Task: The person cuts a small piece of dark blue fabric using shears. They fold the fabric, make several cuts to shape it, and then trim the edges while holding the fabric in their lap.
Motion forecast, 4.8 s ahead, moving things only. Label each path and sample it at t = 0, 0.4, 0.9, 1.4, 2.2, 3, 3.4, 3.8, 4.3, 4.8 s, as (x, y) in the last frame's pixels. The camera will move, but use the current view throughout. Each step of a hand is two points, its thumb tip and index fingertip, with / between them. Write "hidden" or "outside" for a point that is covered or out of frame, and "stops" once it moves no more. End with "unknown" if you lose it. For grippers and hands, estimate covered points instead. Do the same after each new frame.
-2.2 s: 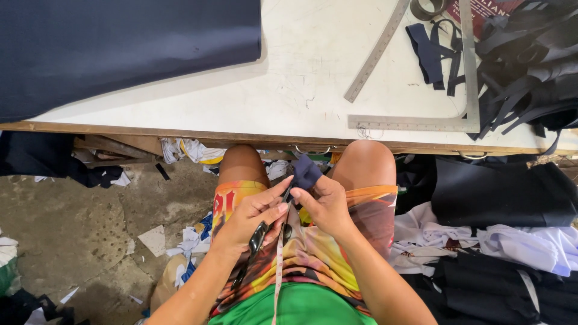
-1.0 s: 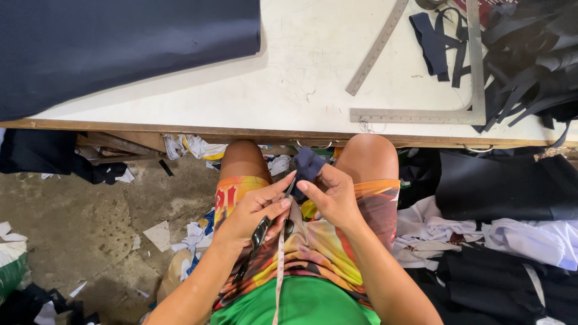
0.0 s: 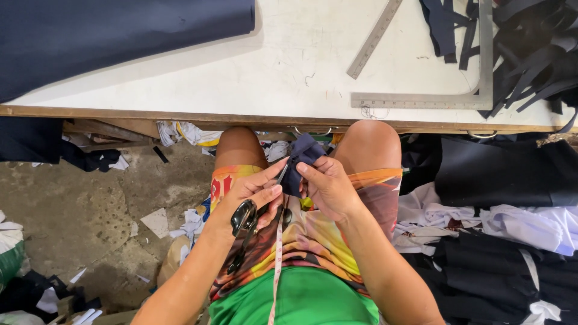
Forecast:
black-handled shears: (257, 208) (261, 209) (258, 209) (262, 211) (264, 213) (269, 214) (267, 216) (263, 209) (262, 214) (270, 214)
left hand: (277, 190)/(288, 162) (279, 193)/(287, 158) (279, 194)/(289, 163) (281, 194)/(289, 162) (284, 197)/(291, 165) (285, 198)/(292, 166) (285, 198)/(293, 167) (284, 193)/(291, 164) (282, 197)/(289, 167) (287, 198)/(292, 160)
right hand: (299, 167)/(297, 168) (298, 164)/(297, 164) (299, 168)/(296, 163) (302, 168)/(298, 159) (302, 168)/(299, 170) (303, 171)/(298, 170) (299, 180)/(297, 166) (303, 180)/(303, 187) (299, 171)/(298, 175) (301, 166)/(297, 171)

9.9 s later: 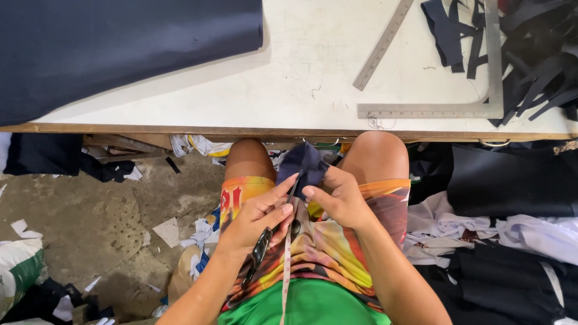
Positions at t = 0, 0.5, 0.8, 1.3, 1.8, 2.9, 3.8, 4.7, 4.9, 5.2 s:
small dark blue fabric piece: (303, 168) (314, 167) (320, 165) stops
right hand: (306, 187)/(305, 188) (305, 179)/(306, 187) (307, 180)/(306, 184) (307, 179)/(306, 185) (303, 179)/(304, 188) (305, 180)/(306, 191) (304, 183)/(305, 194) (306, 181)/(307, 191) (305, 184)/(306, 191) (304, 187)/(311, 198)

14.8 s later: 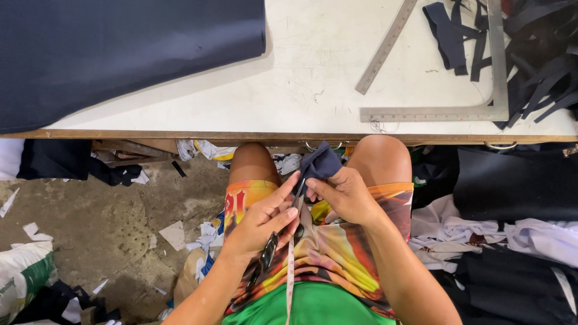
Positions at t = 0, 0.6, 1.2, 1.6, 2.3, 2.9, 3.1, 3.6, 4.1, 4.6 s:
small dark blue fabric piece: (319, 165) (317, 169) (311, 174) (314, 170) (313, 171) (309, 171) (313, 165) (311, 172) (306, 171) (308, 167)
right hand: (310, 180)/(306, 192) (309, 182)/(305, 195) (305, 186)/(300, 183) (308, 179)/(301, 179) (310, 177)/(304, 184) (307, 181)/(302, 184) (310, 180)/(305, 183) (307, 185)/(301, 186) (300, 179)/(296, 175) (307, 178)/(302, 178)

